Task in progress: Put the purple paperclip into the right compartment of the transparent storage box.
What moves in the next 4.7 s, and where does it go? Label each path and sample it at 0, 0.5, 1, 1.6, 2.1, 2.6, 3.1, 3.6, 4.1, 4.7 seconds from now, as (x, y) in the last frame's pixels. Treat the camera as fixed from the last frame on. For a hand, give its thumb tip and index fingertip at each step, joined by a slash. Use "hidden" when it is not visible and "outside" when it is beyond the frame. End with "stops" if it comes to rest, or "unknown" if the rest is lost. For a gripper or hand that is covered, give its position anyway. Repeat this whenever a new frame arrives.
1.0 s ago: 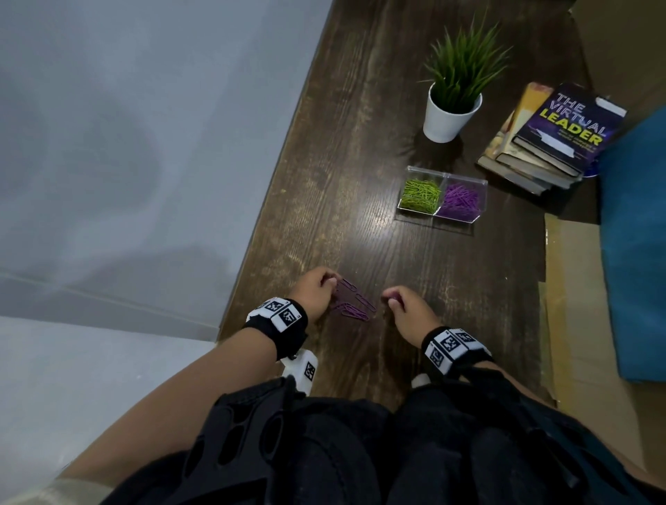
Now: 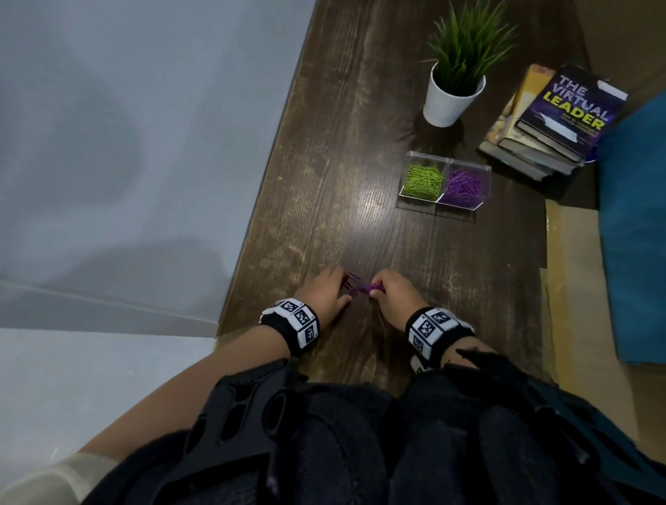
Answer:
bunch of purple paperclips: (373, 286) (402, 273) (381, 307) (396, 298) (388, 284) (379, 292) (468, 222) (472, 171) (460, 178) hidden
bunch of purple paperclips: (352, 280) (354, 280) (344, 264) (342, 259) (343, 270) (353, 272) (356, 279) (398, 243) (396, 241) (439, 209)
left hand: (352, 294)/(346, 275) (343, 287)/(340, 279) (336, 265)/(349, 255) (338, 263)/(347, 265) (342, 261)/(340, 268) (355, 262)/(345, 268) (353, 274)/(351, 268) (393, 242)/(396, 243) (406, 248)/(394, 239) (426, 244)/(419, 244)
right hand: (373, 287)/(372, 285) (402, 279)/(394, 278) (374, 314)/(383, 310) (395, 290)/(390, 295) (372, 287)/(380, 288) (372, 294)/(376, 296) (461, 227)/(450, 227) (480, 171)/(470, 175) (458, 180)/(454, 170) (496, 179)/(489, 170)

